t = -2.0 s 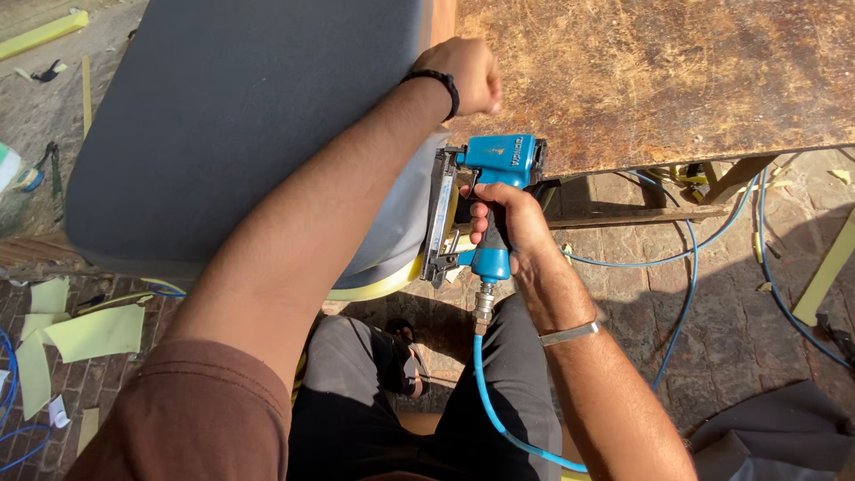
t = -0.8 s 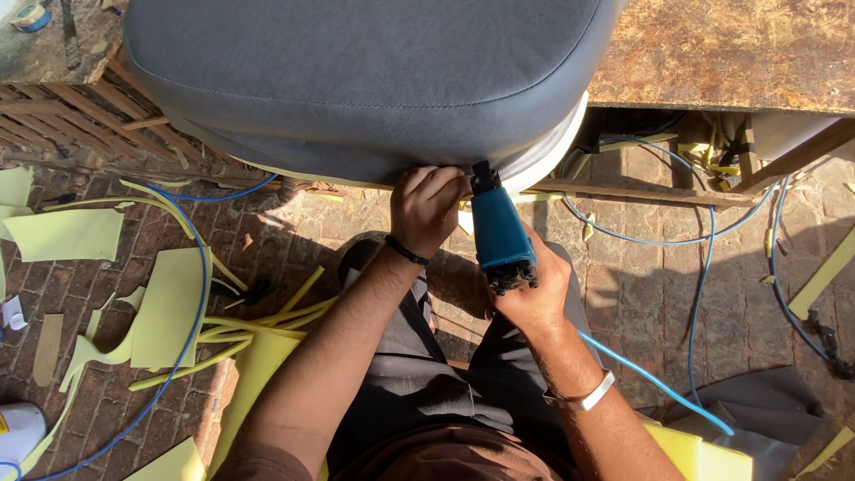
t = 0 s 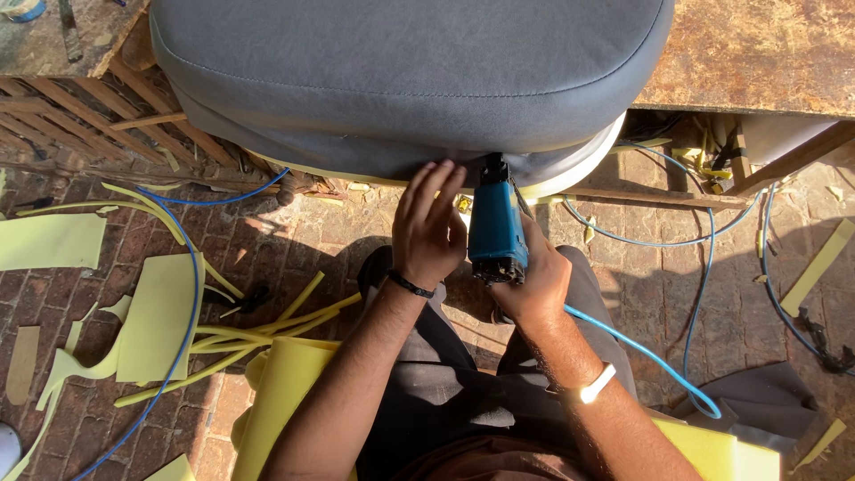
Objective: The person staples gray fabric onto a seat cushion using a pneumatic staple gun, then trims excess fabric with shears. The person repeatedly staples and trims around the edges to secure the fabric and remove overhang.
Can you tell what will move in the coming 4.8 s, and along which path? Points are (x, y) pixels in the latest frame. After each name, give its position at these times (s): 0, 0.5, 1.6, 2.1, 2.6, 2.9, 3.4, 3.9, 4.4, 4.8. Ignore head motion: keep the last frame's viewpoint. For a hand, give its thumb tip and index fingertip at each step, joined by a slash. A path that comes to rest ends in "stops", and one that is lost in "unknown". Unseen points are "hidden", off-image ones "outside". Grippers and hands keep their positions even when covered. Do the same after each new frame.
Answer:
blue pneumatic staple gun: (497, 224) (457, 215) (439, 215) (462, 227) (479, 231) (611, 237) (620, 208) (580, 219) (673, 202) (652, 183)
gray upholstered seat cushion: (407, 73) (415, 65) (409, 59) (411, 68) (404, 63) (396, 52) (399, 68) (406, 68) (412, 60) (407, 67)
left hand: (445, 211)/(458, 169) (442, 197)/(434, 155) (406, 206)/(409, 166) (423, 203)/(433, 149) (418, 212)/(420, 170) (533, 169)/(533, 103) (527, 147)/(556, 87) (512, 161)/(550, 105) (573, 127)/(594, 73) (544, 147)/(569, 98)
right hand: (498, 277)/(519, 211) (470, 262)/(487, 197) (464, 268)/(474, 197) (481, 274)/(494, 205) (490, 274)/(506, 215) (569, 262)/(582, 255) (567, 241)/(577, 216) (543, 246)/(553, 240) (613, 228)/(620, 213) (597, 215)/(598, 196)

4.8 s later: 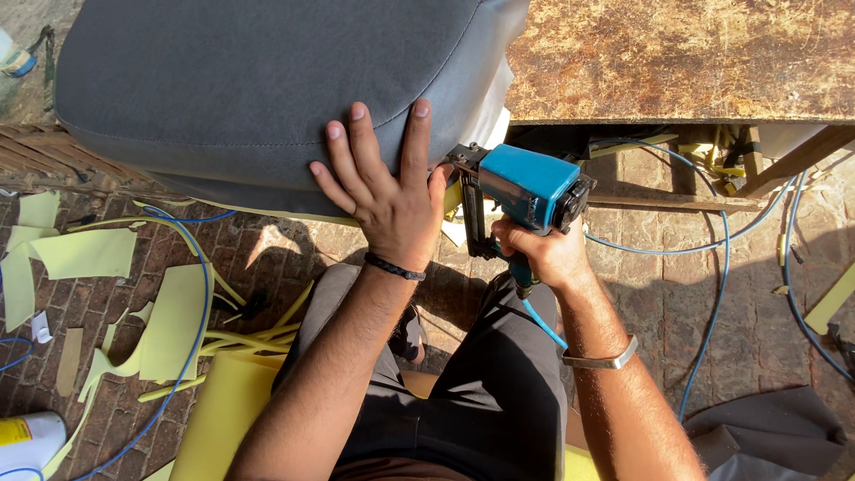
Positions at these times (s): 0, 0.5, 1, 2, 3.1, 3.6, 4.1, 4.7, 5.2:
blue pneumatic staple gun: (521, 200) (542, 178) (558, 149) (607, 49) (609, 43) (609, 43) (609, 43) (609, 43) (621, 63)
gray upholstered seat cushion: (283, 94) (284, 73) (289, 58) outside outside (211, 23) (199, 83) (206, 79) (206, 64)
left hand: (441, 162)/(422, 116) (438, 163)/(421, 114) (431, 158)/(414, 116) (442, 173)/(438, 120) (362, 179)/(272, 109) (177, 253)/(95, 168) (371, 148)/(363, 131) (378, 147)/(348, 9) (384, 125)/outside
right hand: (500, 230)/(501, 211) (520, 202)/(513, 177) (539, 182)/(527, 152) (602, 99)/(619, 66) outside (382, 62)/(380, 80) (385, 157)/(385, 107) (386, 115)/(392, 110) (576, 112)/(648, 34)

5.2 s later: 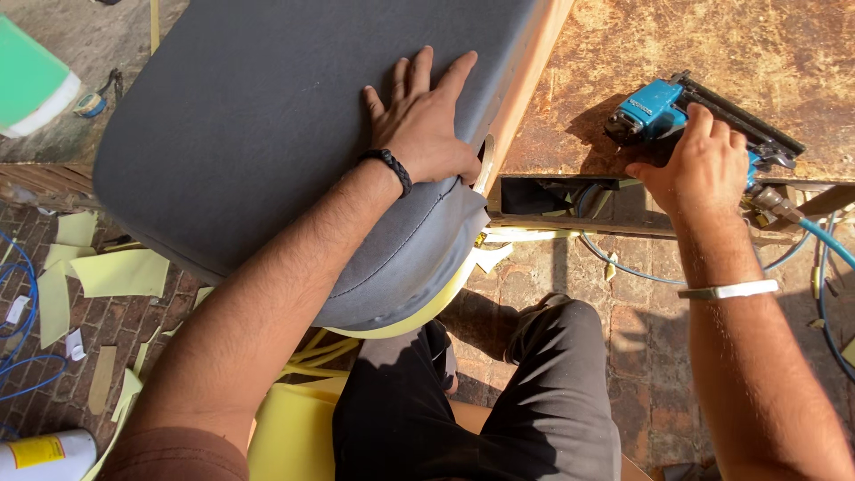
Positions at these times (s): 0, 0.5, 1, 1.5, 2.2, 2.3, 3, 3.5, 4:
blue pneumatic staple gun: (681, 127) (543, 269) (527, 272) (542, 310) (528, 288) (520, 284) (523, 280) (639, 106) (672, 104)
gray upholstered seat cushion: (301, 134) (290, 149) (299, 141) (334, 140) (337, 129) (337, 128) (319, 138) (276, 104) (276, 104)
left hand: (457, 185)/(467, 50) (460, 180)/(464, 54) (457, 177)/(464, 57) (471, 210)/(468, 180) (459, 204)/(463, 168) (459, 205)/(462, 168) (460, 162)/(495, 99) (444, 138)/(447, 90) (453, 145)/(455, 89)
right hand: (629, 164)/(704, 97) (527, 280)/(515, 270) (502, 275)/(484, 255) (512, 308)/(498, 283) (492, 289)/(474, 268) (487, 287)/(472, 267) (494, 281)/(477, 264) (613, 149)/(630, 79) (571, 119)/(586, 71)

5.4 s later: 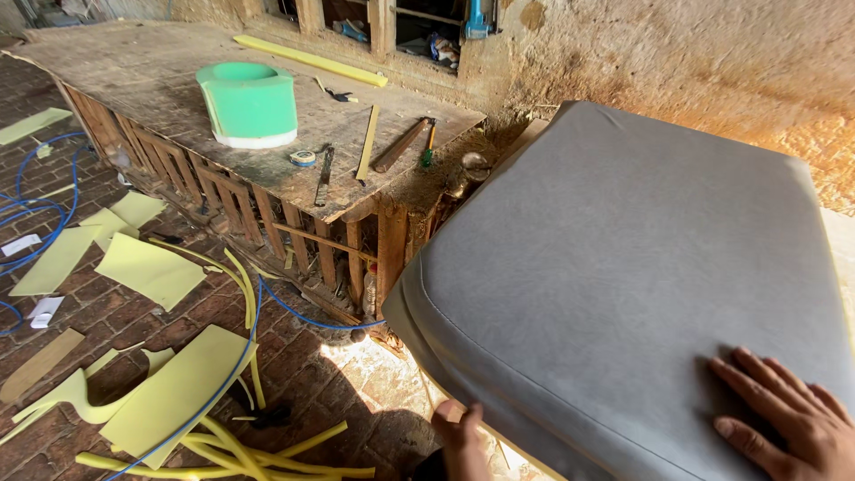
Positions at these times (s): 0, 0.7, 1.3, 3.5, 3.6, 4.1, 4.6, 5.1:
gray upholstered seat cushion: (635, 294) (571, 215) (584, 309) stops
left hand: (474, 399)/(449, 396) (444, 290)/(445, 264) (443, 254)/(444, 255) (400, 259)/(424, 251) (405, 294)/(435, 287) (507, 367)/(565, 341) (635, 377)/(656, 327) outside/(765, 458)
right hand: (716, 418)/(721, 356) (535, 225)/(540, 192) (518, 221)/(536, 194) (387, 364)/(448, 393) (379, 358)/(438, 384) (474, 404)/(556, 445) (656, 450)/(715, 418) outside

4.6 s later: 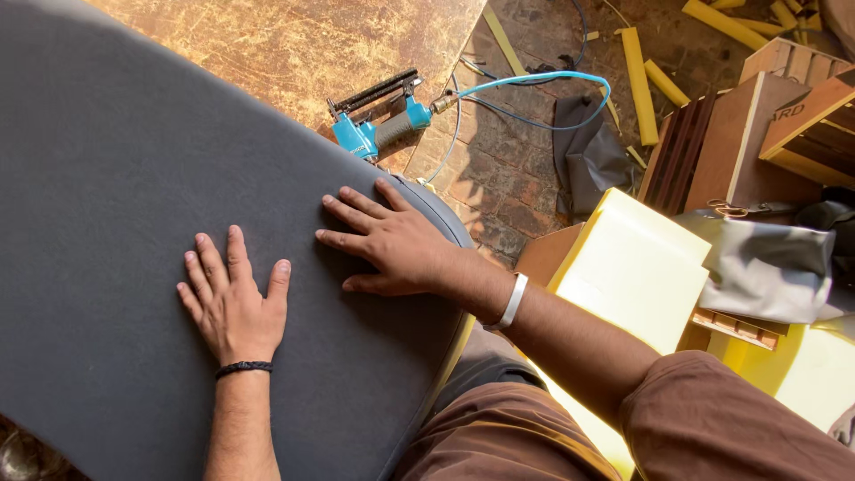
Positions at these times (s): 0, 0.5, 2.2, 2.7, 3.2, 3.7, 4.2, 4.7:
gray upholstered seat cushion: (174, 261) (174, 261) (174, 261) (174, 261) (174, 261) (233, 303) (273, 257) (238, 268)
large metal shears: (751, 210) (751, 210) (751, 210) (775, 204) (725, 203) (577, 141) (417, 385) (417, 284)
left hand: (287, 262)/(232, 228) (392, 225)/(345, 180) (362, 173)/(346, 155) unknown
right hand: (349, 281)/(320, 230) (563, 335)/(562, 309) (607, 203)/(601, 195) (727, 191)/(736, 194) (718, 189)/(729, 196) (561, 167)/(566, 164) (426, 264)/(432, 250) (405, 207)/(406, 185)

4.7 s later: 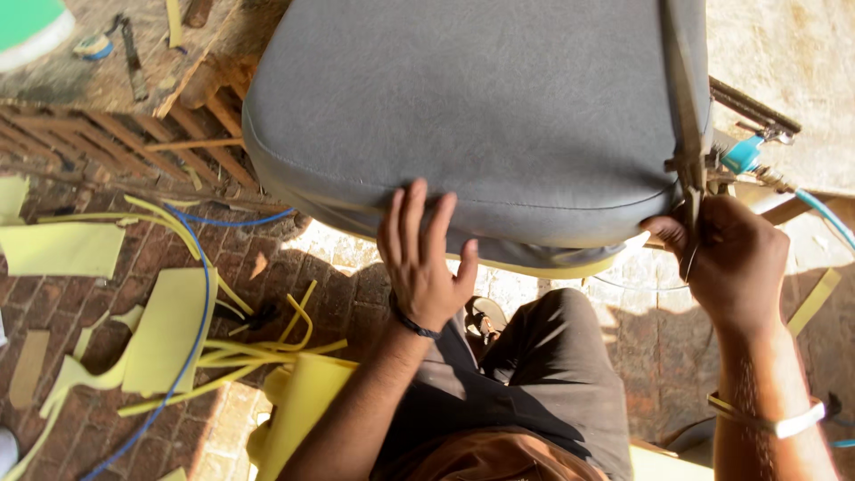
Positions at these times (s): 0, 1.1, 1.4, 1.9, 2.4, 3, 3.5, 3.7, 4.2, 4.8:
gray upholstered seat cushion: (474, 114) (438, 71) (429, 98) (429, 98) (431, 97) (432, 94) (441, 109) (438, 115) (441, 109) (445, 102)
large metal shears: (691, 154) (481, 192) (480, 193) (483, 192) (489, 209) (499, 208) (494, 338) (506, 335) (482, 297) (448, 290)
left hand: (474, 244)/(446, 202) (401, 260)/(410, 242) (403, 261)/(404, 248) (394, 249)/(384, 237) (387, 248)/(356, 240) (398, 238)/(395, 252) (406, 255)/(409, 265) (407, 255)/(410, 270) stops
right hand: (641, 222)/(665, 218) (490, 241)/(517, 221) (496, 237)/(519, 225) (499, 238)/(523, 227) (501, 253)/(523, 252) (515, 267)/(530, 265) (539, 383)/(553, 364) (548, 380)/(561, 366) (527, 330)/(550, 334) (489, 321)/(514, 325)

